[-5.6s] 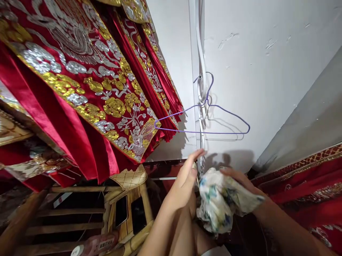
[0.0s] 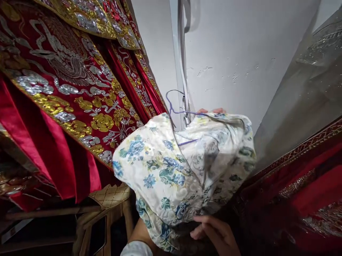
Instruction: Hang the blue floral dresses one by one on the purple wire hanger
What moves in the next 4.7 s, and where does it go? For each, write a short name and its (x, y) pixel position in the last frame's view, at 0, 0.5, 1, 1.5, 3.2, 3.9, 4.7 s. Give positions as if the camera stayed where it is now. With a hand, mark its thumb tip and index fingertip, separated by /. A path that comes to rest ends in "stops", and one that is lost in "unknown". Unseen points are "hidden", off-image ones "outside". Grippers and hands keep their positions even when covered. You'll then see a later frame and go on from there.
blue floral dress: (179, 178) (192, 188) (180, 174) (193, 170) (190, 156) (205, 187) (213, 201)
purple wire hanger: (179, 121) (185, 125) (192, 130) stops
right hand: (204, 221)/(191, 222) (205, 220)/(193, 221) (202, 201)/(203, 212) (213, 213)/(219, 228) (204, 182)/(207, 192) (211, 181)/(204, 204) (218, 164)/(212, 148)

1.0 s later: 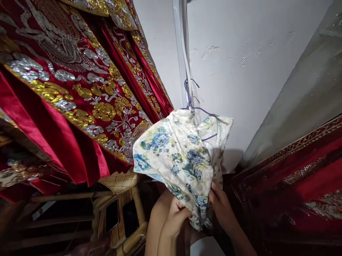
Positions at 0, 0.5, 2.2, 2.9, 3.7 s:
blue floral dress: (184, 162) (197, 158) (193, 146) (209, 174) (216, 187)
left hand: (194, 209)/(192, 196) (197, 203)/(186, 195) (147, 150)/(149, 153) (225, 219)/(225, 220) (185, 195)/(179, 197)
right hand: (206, 186)/(207, 197) (216, 197)/(222, 211) (207, 170)/(211, 179) (215, 169)/(207, 189) (222, 152)/(216, 137)

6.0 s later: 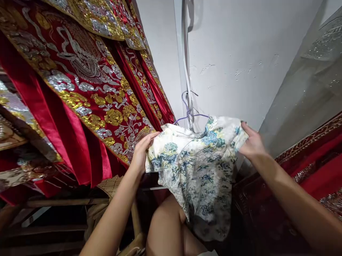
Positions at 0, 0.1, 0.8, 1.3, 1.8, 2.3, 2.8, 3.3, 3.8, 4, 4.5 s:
blue floral dress: (199, 167) (200, 155) (162, 211) (185, 162) (186, 160) (187, 161) (187, 159) (194, 157) (195, 155) (200, 147) (196, 149)
purple wire hanger: (191, 118) (187, 115) (161, 172) (189, 124) (193, 126) stops
left hand: (152, 135)/(158, 134) (158, 135)/(160, 133) (177, 144)/(184, 142) (179, 171)/(175, 166) (191, 190)/(187, 182) (190, 192)/(185, 182) (189, 189)/(184, 186) (196, 193)/(196, 197) (204, 193)/(207, 191) (199, 160)/(199, 153) (146, 131)/(149, 134)
right hand: (242, 120)/(229, 122) (245, 104)/(225, 102) (200, 170)/(195, 148) (205, 146)/(201, 121) (199, 190)/(197, 204) (202, 187)/(204, 199) (200, 190)/(207, 203) (196, 191)/(197, 202) (201, 127)/(199, 134) (205, 136)/(204, 142) (202, 156)/(204, 164)

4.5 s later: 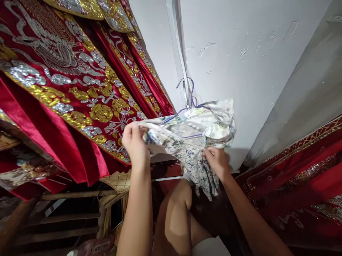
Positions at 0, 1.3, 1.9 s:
blue floral dress: (195, 142) (211, 193) (203, 176)
left hand: (140, 125)/(143, 129) (195, 177)/(190, 187) (170, 176)/(167, 174)
right hand: (203, 149)/(205, 158) (207, 166)/(203, 163) (225, 140)/(216, 134)

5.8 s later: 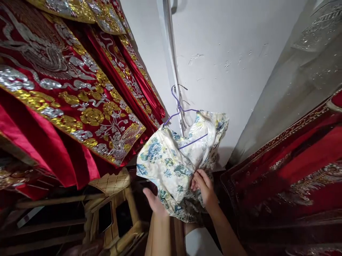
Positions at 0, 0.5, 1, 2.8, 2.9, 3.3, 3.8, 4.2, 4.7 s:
blue floral dress: (181, 165) (173, 161) (171, 162) (183, 146) (177, 148) (191, 161) (188, 184) (206, 208) (196, 180)
left hand: (176, 183)/(183, 170) (170, 196)/(168, 185) (166, 199)/(166, 189) (146, 125)/(149, 127) (126, 135)/(130, 136) (158, 156)/(159, 160) (218, 214)/(226, 217) (200, 200)/(195, 209) (190, 182)/(181, 177)
right hand: (195, 173)/(193, 179) (188, 181)/(187, 185) (181, 181)/(184, 185) (187, 145)/(193, 152) (189, 154)/(194, 161) (199, 180)/(206, 192) (199, 170)/(196, 187) (217, 218)/(219, 216) (195, 142)/(187, 125)

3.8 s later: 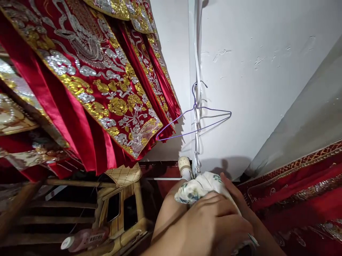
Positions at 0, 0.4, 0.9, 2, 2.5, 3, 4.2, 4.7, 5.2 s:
blue floral dress: (204, 188) (226, 220) (211, 186) (209, 161) (209, 162) (208, 164) (156, 221) (197, 161) (197, 152)
purple wire hanger: (195, 119) (195, 119) (195, 119) (195, 119) (195, 119) (201, 113) (149, 187) (215, 122) (200, 119)
left hand: (245, 231)/(255, 238) (219, 208)/(211, 218) (206, 186)/(195, 179) (171, 132)/(178, 127) unknown
right hand: (218, 174)/(211, 192) (243, 236)/(243, 234) (212, 143)/(204, 125) (243, 138)/(245, 117) unknown

